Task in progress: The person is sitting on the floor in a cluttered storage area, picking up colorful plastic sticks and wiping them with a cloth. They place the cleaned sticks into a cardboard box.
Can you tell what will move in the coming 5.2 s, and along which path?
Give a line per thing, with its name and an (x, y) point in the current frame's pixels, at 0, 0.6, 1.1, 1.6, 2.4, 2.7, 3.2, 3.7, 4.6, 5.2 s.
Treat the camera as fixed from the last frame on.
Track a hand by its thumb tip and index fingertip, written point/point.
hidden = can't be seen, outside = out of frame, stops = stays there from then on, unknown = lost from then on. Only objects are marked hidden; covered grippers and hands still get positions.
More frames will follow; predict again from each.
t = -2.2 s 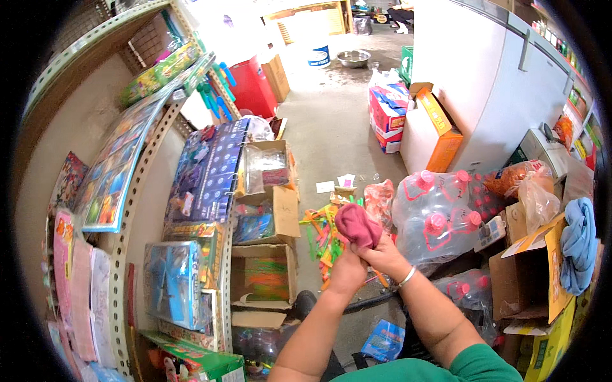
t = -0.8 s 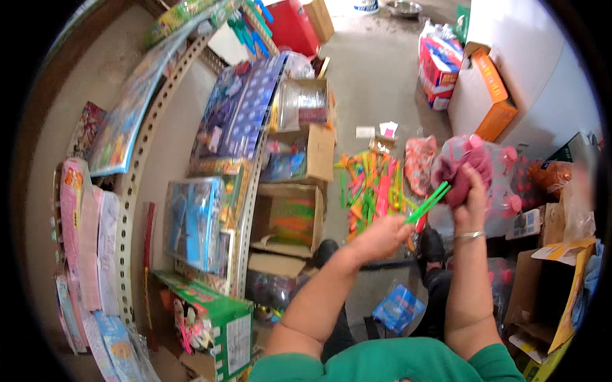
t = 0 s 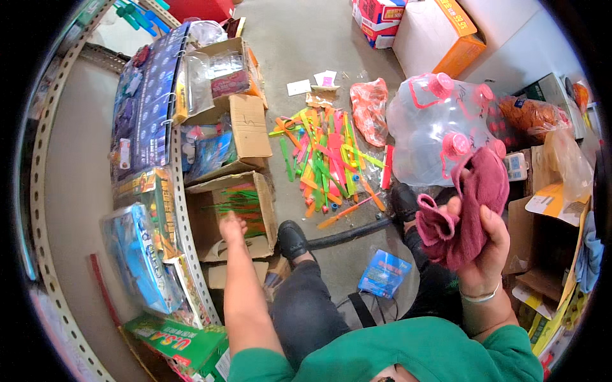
maroon cloth: (469, 212) (476, 191) (472, 193) (462, 193) (460, 193) (460, 194) (458, 195) (459, 197) (450, 203) (417, 201)
bunch of green plastic sticks: hidden hidden hidden hidden hidden (306, 159) (316, 158) (317, 172) (322, 180) (326, 151)
left hand: (234, 207)/(235, 213) (337, 181)/(331, 184) (330, 177)/(326, 179) (295, 165)/(291, 165) (311, 173)/(305, 172) (310, 172)/(306, 170) (326, 172)/(319, 171) (326, 176)/(325, 175) (329, 182)/(327, 183) (372, 171)/(374, 166)
right hand: (487, 204)/(459, 180) (499, 187)/(476, 170) (490, 188)/(472, 176) (479, 185)/(466, 178) (471, 190)/(461, 179) (472, 191)/(461, 182) (470, 193)/(459, 184) (473, 201)/(458, 188) (460, 212)/(436, 192) (432, 179)/(402, 173)

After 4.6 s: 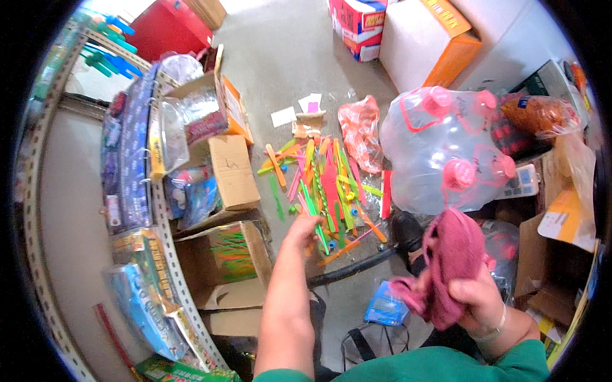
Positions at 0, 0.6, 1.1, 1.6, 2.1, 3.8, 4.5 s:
maroon cloth: (447, 265) (406, 268) (416, 206) (414, 226) (450, 180) (347, 256) (332, 278)
bunch of green plastic sticks: (315, 218) (282, 250) (376, 243) (327, 249) (306, 233) (230, 291) (249, 269)
left hand: (322, 219)/(320, 220) (343, 257)/(348, 243) (381, 268)/(367, 250) (369, 308)/(367, 304) (344, 285)/(347, 276) (171, 253)/(185, 255) (208, 234)/(207, 231)
right hand: (456, 284)/(432, 247) (423, 246)/(387, 240) (395, 232)/(395, 196) (438, 241)/(385, 202) (468, 181)/(434, 144) (333, 270)/(328, 249) (328, 301)/(316, 271)

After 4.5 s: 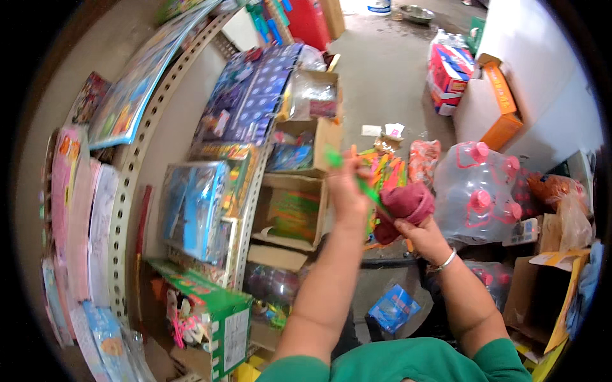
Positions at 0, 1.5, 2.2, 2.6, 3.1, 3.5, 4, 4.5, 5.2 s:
maroon cloth: (404, 207) (472, 229) (486, 230) (480, 238) (475, 236) (473, 238) (471, 237) stops
bunch of green plastic sticks: (360, 183) (306, 190) hidden hidden hidden hidden hidden hidden hidden
bunch of pink plastic sticks: hidden hidden hidden hidden hidden hidden (365, 182) (378, 183) (364, 185)
left hand: (343, 154)/(341, 153) (345, 172)/(346, 173) (385, 194)/(364, 180) (376, 193)/(367, 180) (380, 198)/(377, 191) (369, 183)/(360, 177) (367, 187)/(363, 184) (377, 191)/(373, 187) (369, 184)/(370, 183)
right hand: (397, 222)/(395, 202) (482, 229)/(479, 220) (501, 227)/(496, 225) (494, 235)/(490, 235) (487, 232)/(484, 232) (484, 235)/(478, 235) (484, 232)/(476, 234) (482, 227)/(472, 230) (479, 229)/(472, 231)

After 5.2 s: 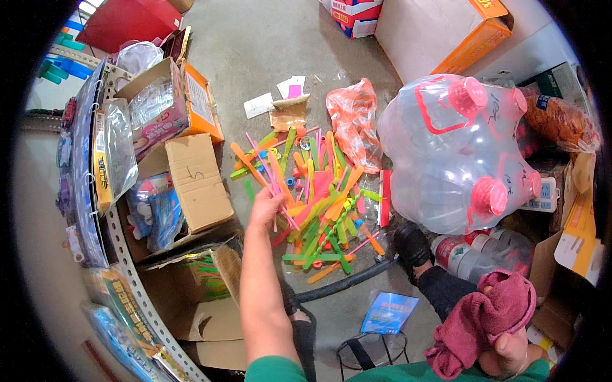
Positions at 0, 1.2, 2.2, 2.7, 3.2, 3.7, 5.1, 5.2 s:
maroon cloth: (482, 320) (481, 322) (482, 328) (451, 337) hidden (541, 334) (452, 311) (404, 362)
bunch of pink plastic sticks: (279, 199) (287, 184) (273, 171) (187, 214) (402, 374) (325, 351) (304, 358) (340, 326)
left hand: (286, 194)/(287, 191) (297, 194)/(297, 189) (289, 185)/(291, 185) (232, 203)/(253, 176) outside/(395, 379) (369, 369)/(380, 338) outside/(358, 357) (366, 360)/(369, 328)
right hand: (503, 341)/(485, 287) (504, 343)/(486, 289) (499, 350)/(485, 297) (471, 334)/(445, 311) unknown

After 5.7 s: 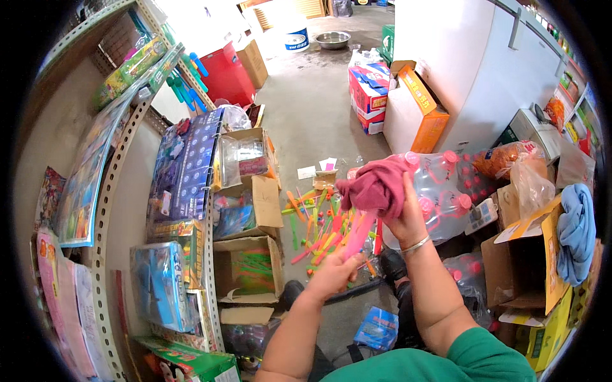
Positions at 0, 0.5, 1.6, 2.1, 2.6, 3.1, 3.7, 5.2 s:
maroon cloth: (376, 187) (377, 194) (368, 209) (352, 232) (339, 265) (336, 257) (348, 232) (339, 230)
bunch of pink plastic sticks: (359, 234) (297, 208) (313, 209) (349, 190) (302, 224) (284, 230) (282, 232) (256, 260)
left hand: (359, 251)/(359, 257) (312, 229)/(321, 229) (330, 237)/(324, 229) (316, 231)/(314, 220) (311, 219)/(325, 218) (270, 216)/(272, 207) (270, 215)/(278, 213) (321, 243)/(321, 232)
right hand: (395, 176)/(379, 173) (381, 201)/(370, 187) (387, 182)/(365, 182) (350, 217)/(341, 211) (328, 260)/(318, 248) (328, 250)/(322, 233) (351, 226)/(343, 211) (361, 204)/(340, 207)

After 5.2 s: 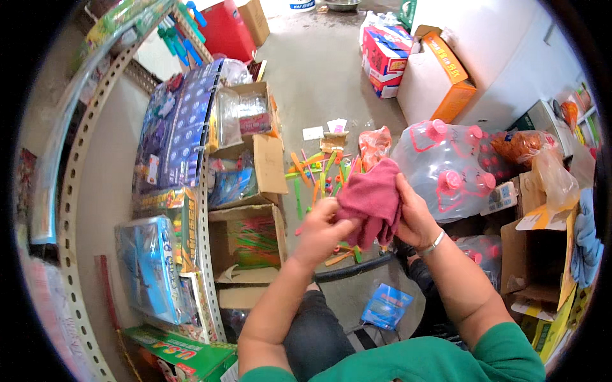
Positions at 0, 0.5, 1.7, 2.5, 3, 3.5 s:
maroon cloth: (370, 202) (361, 205) (407, 199) (369, 219) (408, 206) (454, 195)
left hand: (347, 217)/(347, 204) (314, 187)/(317, 196) (373, 221)/(379, 195) (338, 185)/(353, 173) (405, 208)/(395, 165) (315, 182)/(313, 173)
right hand: (398, 173)/(371, 175) (404, 175)/(397, 186) (444, 159)/(416, 155) (401, 180)/(397, 169) (389, 201)/(372, 193) (463, 169)/(427, 163)

